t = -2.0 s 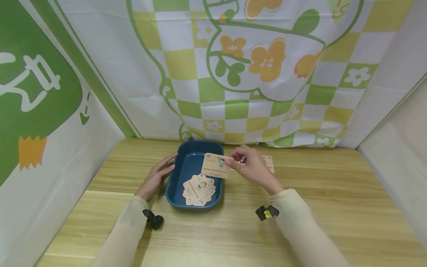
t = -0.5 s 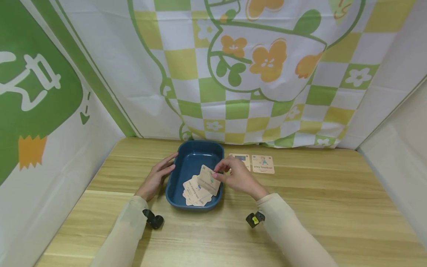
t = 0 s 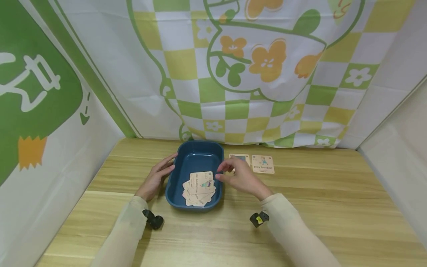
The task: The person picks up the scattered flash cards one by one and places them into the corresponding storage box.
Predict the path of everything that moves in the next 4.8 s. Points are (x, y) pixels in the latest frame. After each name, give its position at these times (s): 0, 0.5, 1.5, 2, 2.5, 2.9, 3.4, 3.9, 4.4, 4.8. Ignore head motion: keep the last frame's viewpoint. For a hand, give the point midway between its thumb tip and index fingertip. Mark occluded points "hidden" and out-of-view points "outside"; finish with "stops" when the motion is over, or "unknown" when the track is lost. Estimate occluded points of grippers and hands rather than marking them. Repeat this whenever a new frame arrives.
right hand: (211, 174) (227, 171) (254, 164) (257, 164) (260, 163) (259, 164) (261, 165) stops

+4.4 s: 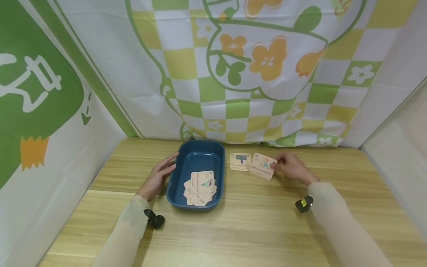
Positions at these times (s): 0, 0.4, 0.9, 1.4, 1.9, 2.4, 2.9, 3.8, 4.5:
play football flash card: (263, 166) (261, 166) (262, 162) (254, 161) (240, 161) (222, 165) (213, 170) (208, 179) (204, 183)
right hand: (265, 163) (264, 162) (266, 160) (257, 158) (245, 158) (227, 161) (218, 165) (212, 174) (214, 174)

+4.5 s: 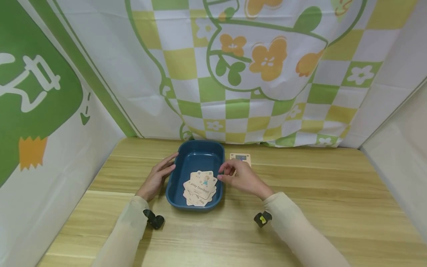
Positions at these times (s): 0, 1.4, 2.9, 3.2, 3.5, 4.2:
right hand: (213, 174) (235, 166) (239, 160) (240, 161) (242, 161) (247, 163)

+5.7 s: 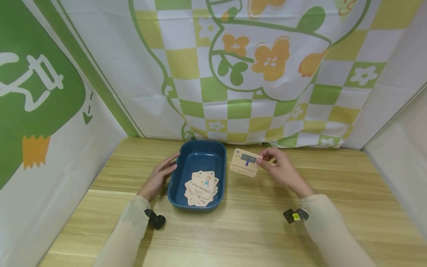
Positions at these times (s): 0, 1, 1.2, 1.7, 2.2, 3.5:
flash card with blackboard picture: (245, 162) (216, 169) (212, 172) (209, 178) (211, 180) (209, 190)
right hand: (251, 160) (222, 165) (218, 167) (214, 174) (214, 179) (236, 173)

